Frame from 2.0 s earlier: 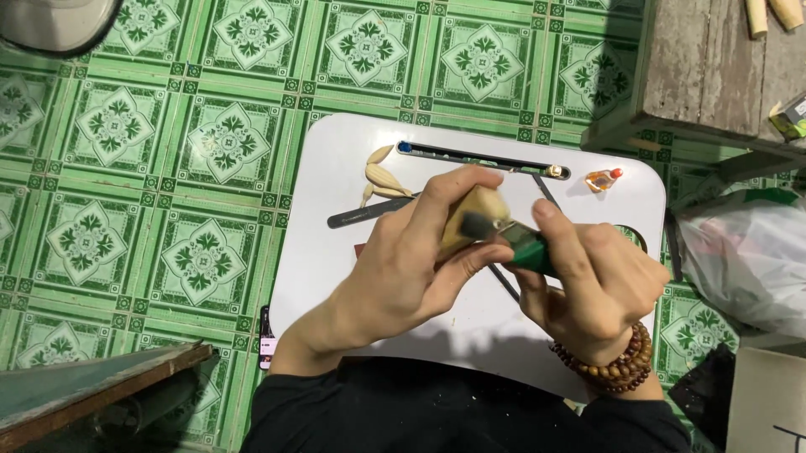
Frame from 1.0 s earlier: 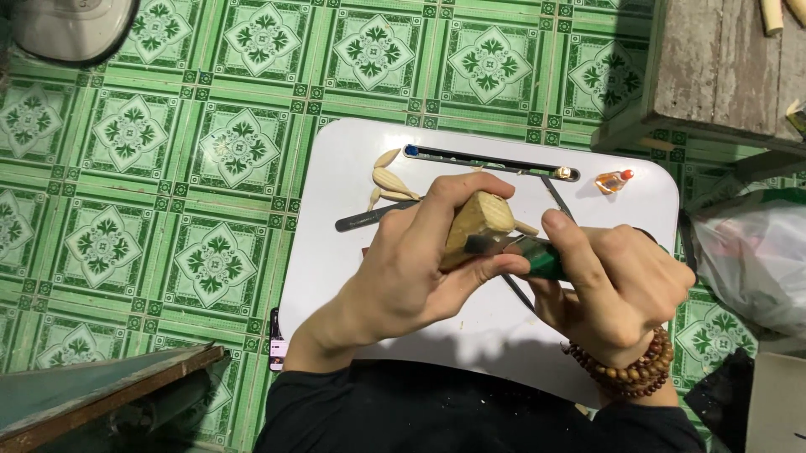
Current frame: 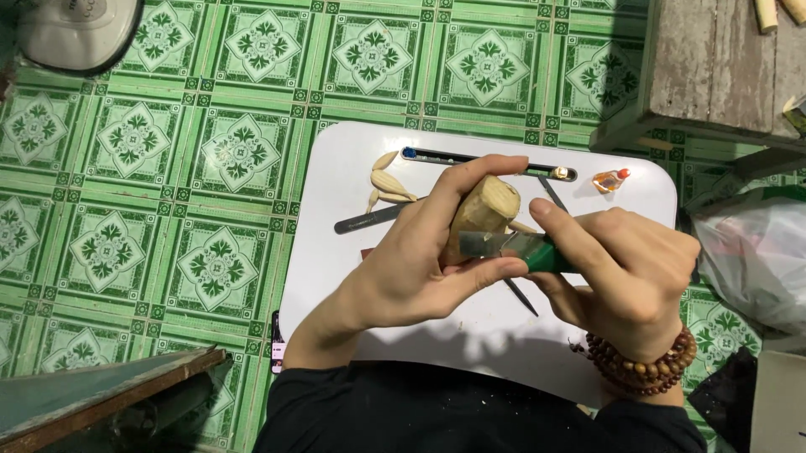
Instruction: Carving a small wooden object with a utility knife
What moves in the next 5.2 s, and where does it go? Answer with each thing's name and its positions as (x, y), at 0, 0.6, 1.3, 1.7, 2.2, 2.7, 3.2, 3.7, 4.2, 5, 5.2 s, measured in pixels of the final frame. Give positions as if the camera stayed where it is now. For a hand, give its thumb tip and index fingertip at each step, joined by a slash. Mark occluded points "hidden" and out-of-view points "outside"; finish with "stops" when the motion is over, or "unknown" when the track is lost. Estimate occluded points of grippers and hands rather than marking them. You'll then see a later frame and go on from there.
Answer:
pale wooden block: (482, 214) (476, 215) (481, 211) (492, 210) (483, 217) (485, 210) (501, 215) (505, 224) (492, 232) (497, 216) (499, 221)
green utility knife: (539, 253) (550, 238) (539, 247) (546, 250) (541, 248) (577, 231) (553, 252) (553, 258) (576, 246) (560, 251) (552, 256)
left hand: (524, 267)/(520, 166) (527, 257)/(507, 190) (520, 259)/(506, 181) (523, 258)/(511, 155) (518, 257)/(498, 185) (527, 253)/(517, 167) (521, 263)/(510, 170) (524, 267)/(515, 180) (529, 266)/(520, 186) (535, 273)/(524, 185) (532, 274)/(522, 192)
right hand: (531, 272)/(542, 201) (544, 263)/(566, 193) (530, 266)/(547, 202) (536, 272)/(558, 199) (531, 269)/(557, 207) (559, 260)/(578, 186) (540, 276)/(557, 222) (542, 279)/(563, 224) (562, 269)/(580, 207) (545, 274)/(561, 214) (542, 281)/(566, 218)

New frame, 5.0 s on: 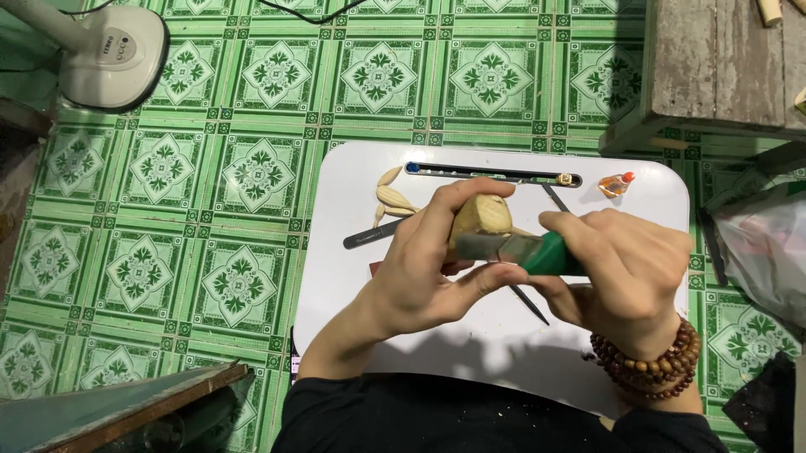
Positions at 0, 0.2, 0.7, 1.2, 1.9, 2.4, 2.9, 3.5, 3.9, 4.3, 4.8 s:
pale wooden block: (480, 223) (481, 227) (468, 238) (478, 225) (491, 229) (487, 226) (488, 234) (488, 227) (484, 226) (477, 221) (480, 245)
green utility knife: (545, 254) (537, 259) (552, 254) (544, 257) (600, 258) (546, 268) (562, 259) (535, 273) (567, 251) (519, 267) (522, 278)
left hand: (519, 276)/(505, 192) (514, 277)/(502, 198) (514, 271)/(486, 213) (513, 273)/(499, 181) (515, 258)/(511, 191) (489, 246)/(498, 187) (504, 258)/(511, 200) (495, 249)/(498, 188) (496, 247)/(504, 192) (494, 293)/(481, 172) (491, 301)/(488, 211)
right hand: (531, 277)/(546, 218) (526, 284)/(551, 222) (537, 276)/(562, 211) (532, 281)/(546, 219) (533, 240)/(546, 213) (518, 236)/(516, 226) (515, 249)/(519, 230) (513, 235)/(514, 225) (527, 233)/(531, 227) (509, 300)/(510, 234) (509, 308)/(523, 242)

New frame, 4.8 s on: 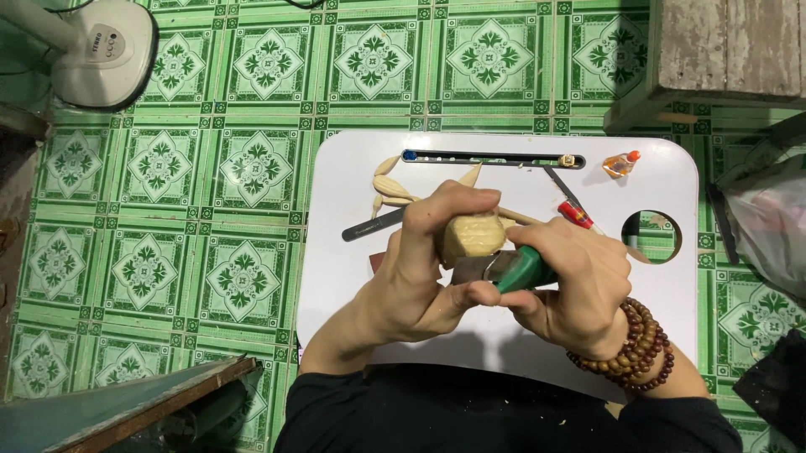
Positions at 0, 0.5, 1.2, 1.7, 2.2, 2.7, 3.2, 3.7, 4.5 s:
pale wooden block: (472, 238) (473, 230) (471, 234) (472, 226) (462, 207) (494, 208) (506, 258) (468, 211) (455, 205)
green utility knife: (520, 269) (518, 267) (583, 219) (532, 259) (563, 232) (548, 250) (607, 233) (530, 247) (547, 233)
left hand: (485, 297)/(481, 201) (489, 289)/(486, 184) (496, 265)/(490, 200) (503, 279)/(487, 186) (489, 249)/(479, 174) (492, 247)/(503, 172) (497, 274)/(532, 227) (505, 269)/(486, 158) (479, 235)/(475, 135)
right hand: (506, 301)/(520, 231) (512, 302)/(514, 230) (577, 257)/(578, 189) (525, 290)/(531, 211) (517, 255)/(541, 197) (536, 225)/(529, 214) (561, 213)/(571, 203) (523, 271)/(531, 200) (537, 259)/(546, 184)

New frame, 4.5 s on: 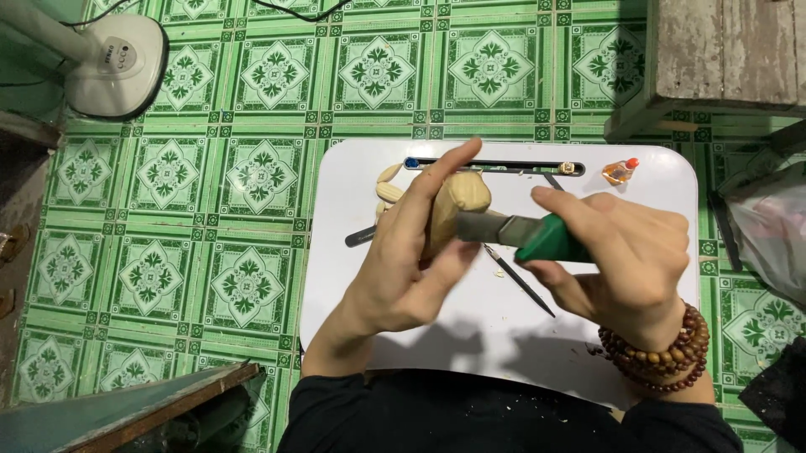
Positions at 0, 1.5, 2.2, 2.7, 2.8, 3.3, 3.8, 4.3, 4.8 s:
pale wooden block: (455, 210) (453, 229) (458, 215) (457, 224) (457, 237) (467, 202) (462, 212) (458, 211) (458, 220)
green utility knife: (544, 238) (535, 235) (527, 241) (528, 248) (547, 229) (526, 241) (524, 243) stops
left hand: (477, 239)/(473, 143) (500, 245)/(472, 186) (473, 250)/(474, 168) (497, 263)/(475, 186) (500, 260)/(467, 196) (490, 262)/(477, 151) (492, 254)/(470, 177) (490, 254)/(473, 163) (497, 261)/(473, 183)
right hand: (534, 263)/(543, 190) (520, 255)/(554, 184) (515, 260)/(533, 190) (513, 272)/(537, 198) (538, 249)/(560, 178) (513, 260)/(528, 197) (506, 263)/(535, 196) stops

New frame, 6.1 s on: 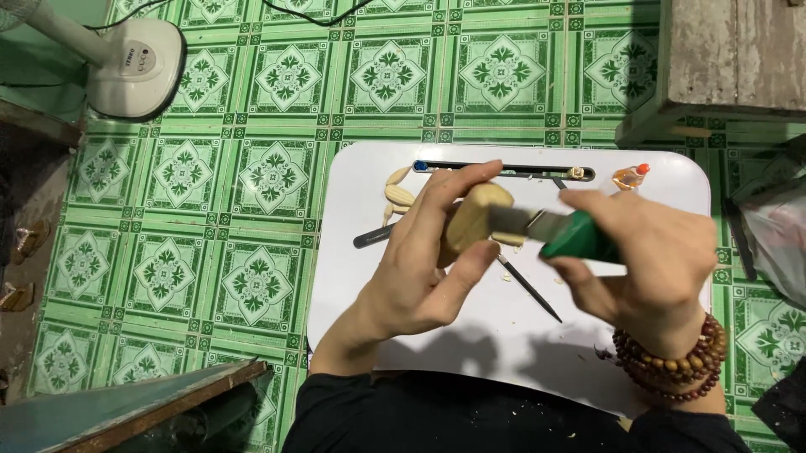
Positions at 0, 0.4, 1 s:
pale wooden block: (475, 218) (467, 222) (457, 219)
green utility knife: (570, 235) (535, 252) (541, 248)
left hand: (488, 244)/(491, 168) (514, 271)/(491, 188) (514, 276)/(484, 194)
right hand: (555, 255)/(569, 196) (524, 280)/(540, 212) (531, 274)/(541, 212)

